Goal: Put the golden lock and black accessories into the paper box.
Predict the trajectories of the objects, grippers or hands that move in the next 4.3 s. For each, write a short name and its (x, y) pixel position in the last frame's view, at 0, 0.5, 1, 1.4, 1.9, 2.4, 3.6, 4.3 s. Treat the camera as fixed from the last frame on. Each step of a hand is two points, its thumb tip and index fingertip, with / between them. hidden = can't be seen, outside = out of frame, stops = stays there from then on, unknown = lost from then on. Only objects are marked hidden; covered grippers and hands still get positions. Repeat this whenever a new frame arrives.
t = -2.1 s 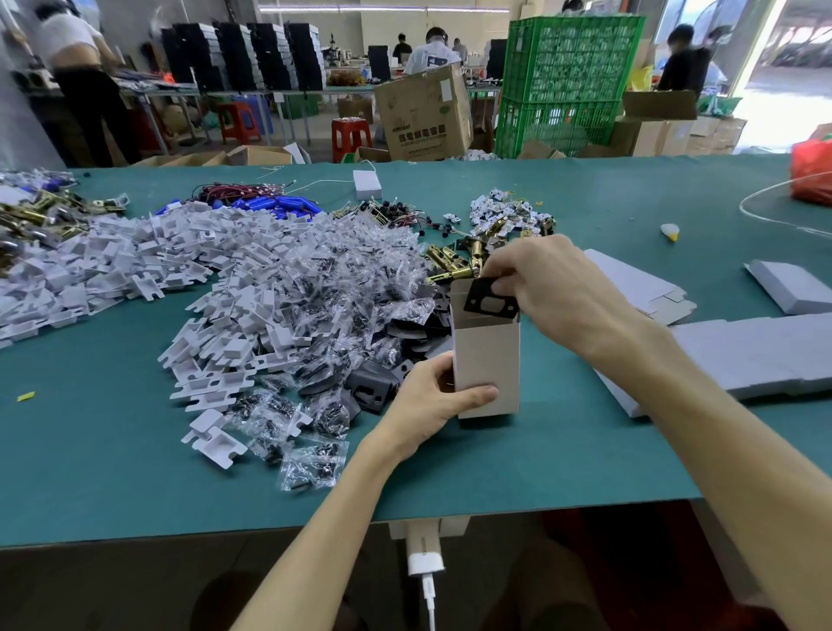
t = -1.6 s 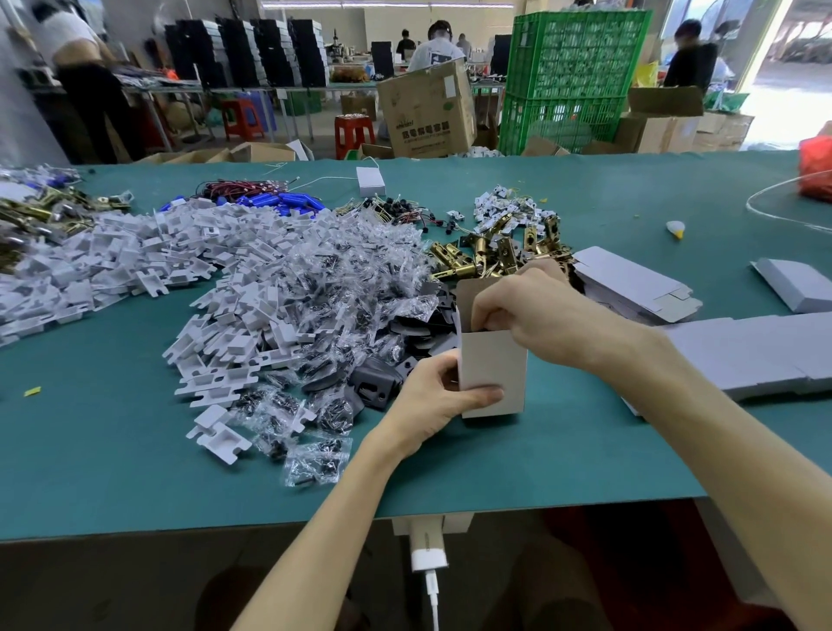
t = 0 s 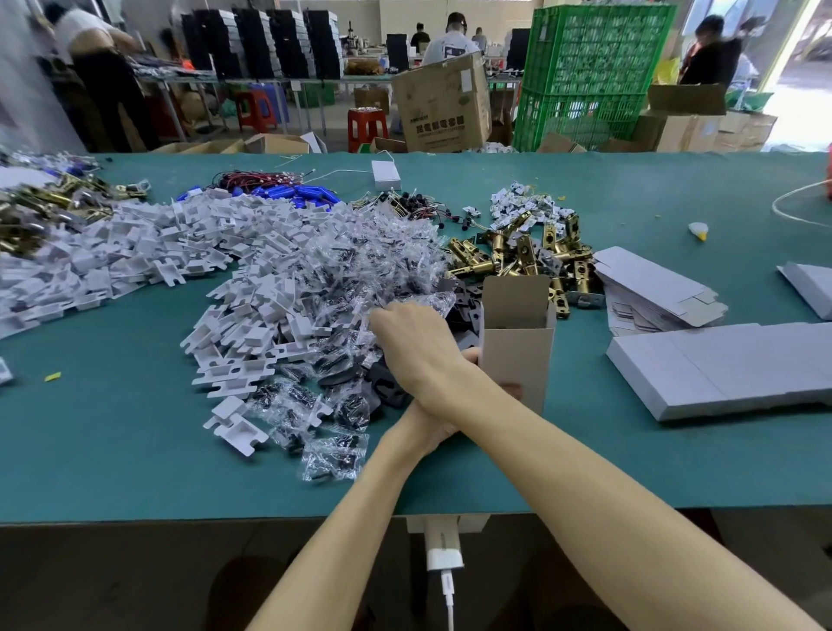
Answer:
small clear bag of screws: hidden hidden (401, 326) (435, 280) (515, 300) (511, 306) hidden hidden
white paper box: hidden hidden (516, 348) (507, 371) (511, 360) (510, 359) (501, 359) (510, 373)

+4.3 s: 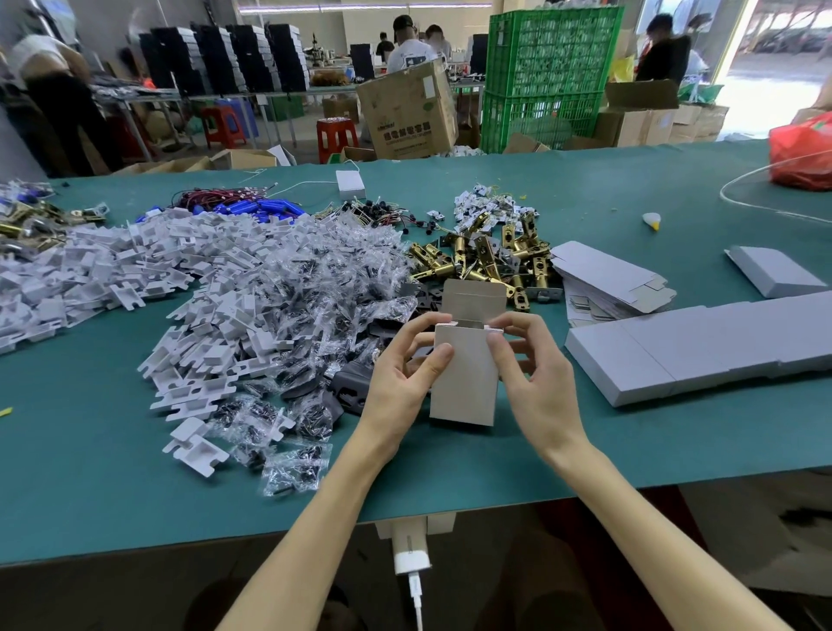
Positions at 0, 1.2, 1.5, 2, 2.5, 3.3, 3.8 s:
left hand: (448, 345)/(445, 320) (469, 296)/(482, 313) (466, 324)/(474, 319) (471, 319)/(468, 319) (472, 320)/(471, 322) (463, 326)/(471, 331) (448, 337)/(465, 329)
right hand: (492, 333)/(493, 328) (493, 348)/(503, 329) (496, 348)/(503, 318) (497, 348)/(498, 320) (493, 353)/(500, 312) (501, 344)/(488, 340) (493, 361)/(489, 352)

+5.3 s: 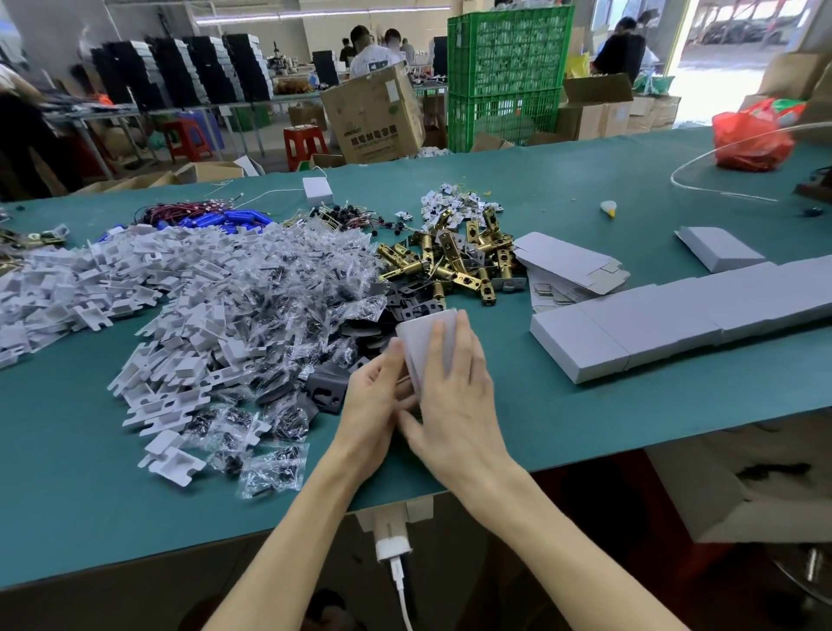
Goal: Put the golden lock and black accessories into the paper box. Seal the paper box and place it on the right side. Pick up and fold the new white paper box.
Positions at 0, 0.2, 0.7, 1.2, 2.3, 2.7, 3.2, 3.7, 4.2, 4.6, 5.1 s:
white paper box: (424, 346) (461, 327) (562, 318) (594, 302) stops
white folding box blank: (569, 261) (569, 261) (569, 261) (569, 261) (565, 249) (560, 246) (360, 313) (371, 323) (365, 338) stops
left hand: (402, 340)/(431, 354) (412, 348)/(437, 351) (423, 366)/(444, 368) (421, 369)/(441, 371) (425, 375)/(441, 376) (427, 374)/(444, 376) (396, 333)/(400, 324) (401, 335)/(396, 329) (334, 324)/(382, 334) (321, 329)/(379, 336) (347, 321)/(385, 332)
right hand: (403, 396)/(442, 317) (463, 368)/(466, 301) (566, 344)/(561, 315) (515, 346)/(525, 307) (547, 269)/(554, 251) (566, 264)/(552, 263) (404, 348)/(377, 319) (401, 357)/(390, 331) (445, 331)/(420, 352) (422, 343)/(402, 358) (428, 339)/(407, 362)

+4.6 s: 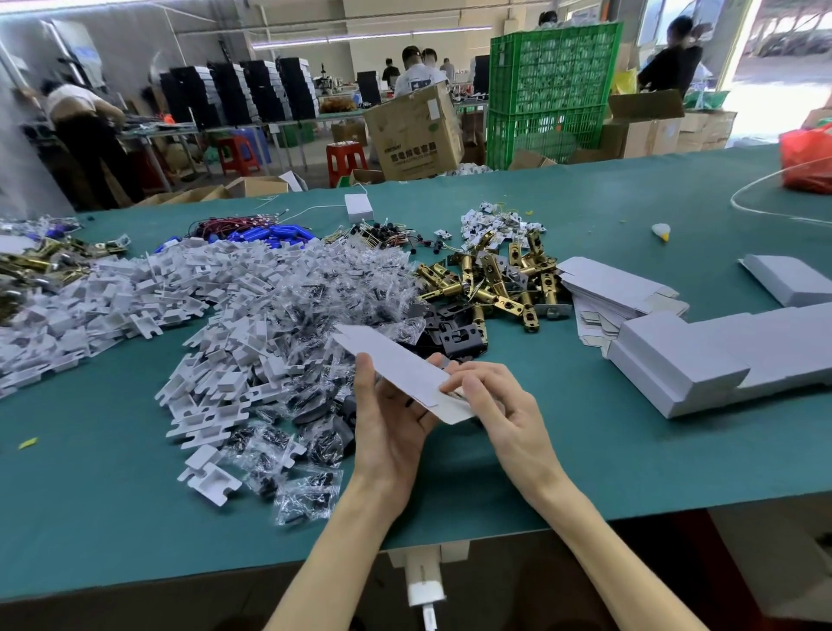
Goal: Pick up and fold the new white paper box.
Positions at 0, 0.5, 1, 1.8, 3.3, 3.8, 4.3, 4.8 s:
white folding box blank: (404, 372) (407, 371) (400, 366) (433, 403) (454, 435) (460, 397) (452, 388) (457, 384)
left hand: (362, 354)/(418, 361) (391, 351)/(425, 359) (375, 348)/(413, 361) (446, 376)/(426, 369) (431, 383)/(434, 390) (439, 389)/(442, 405) (417, 372)/(443, 387) (433, 371)/(438, 375)
right hand: (465, 375)/(443, 389) (472, 371)/(449, 395) (478, 373)/(441, 372) (454, 384)/(455, 376) (482, 370)/(486, 419) (499, 361)/(496, 408) (489, 371)/(483, 410) (481, 369)/(485, 348)

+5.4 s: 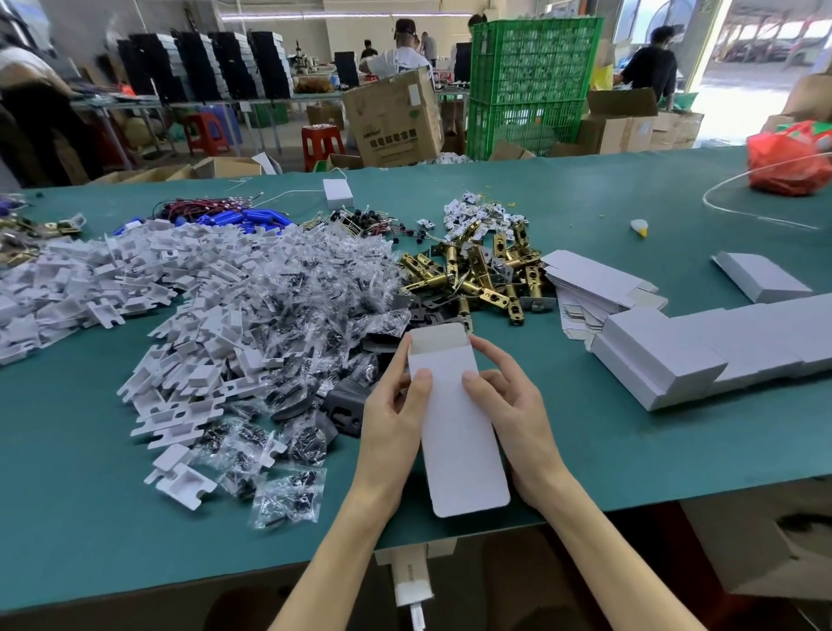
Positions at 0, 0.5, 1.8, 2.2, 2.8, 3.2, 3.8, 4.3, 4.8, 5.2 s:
white folding box blank: (455, 420) (465, 432) (469, 454) (471, 452) (470, 454) (472, 454) (470, 451) (471, 445) (466, 446) (469, 452)
left hand: (429, 368)/(410, 330) (437, 379)/(438, 362) (437, 383)/(443, 383) (440, 383)/(442, 370) (439, 384)/(440, 383) (439, 386)/(440, 385) (444, 380)/(413, 346) (447, 380)/(433, 343) (442, 379)/(426, 348) (438, 381)/(443, 386)
right hand: (465, 373)/(470, 337) (470, 370)/(462, 346) (468, 372)/(464, 383) (472, 371)/(468, 373) (471, 372)/(467, 384) (471, 372)/(469, 383) (478, 368)/(473, 351) (489, 368)/(481, 363) (478, 369)/(472, 373) (475, 371)/(472, 382)

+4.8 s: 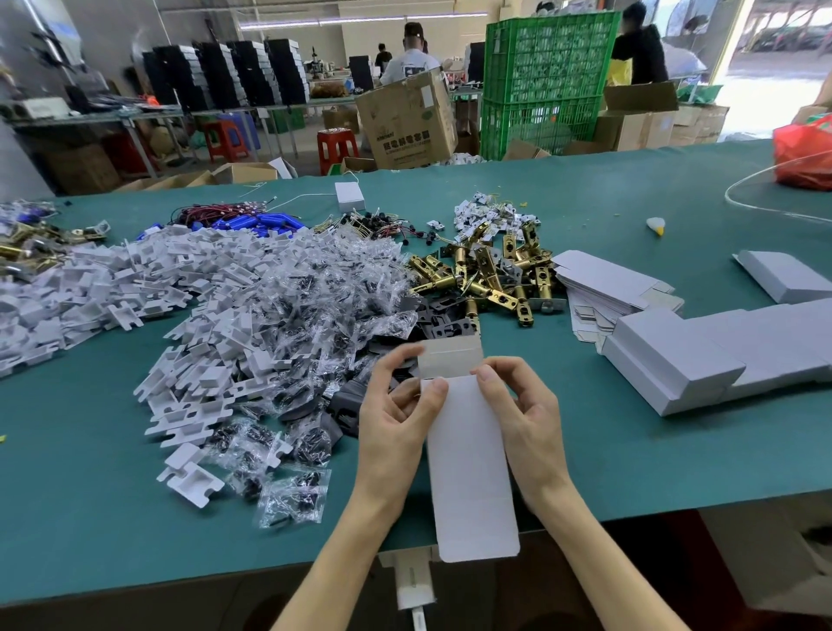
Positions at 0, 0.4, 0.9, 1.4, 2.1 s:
white folding box blank: (468, 450) (472, 456) (470, 455) (473, 461) (474, 468)
left hand: (444, 381)/(428, 350) (441, 383)/(446, 389) (445, 383)/(428, 349) (446, 386)/(441, 384) (445, 380)/(450, 383)
right hand: (480, 371)/(474, 376) (479, 373)/(476, 385) (477, 373)/(473, 383) (477, 374)/(486, 360) (472, 377)/(466, 379)

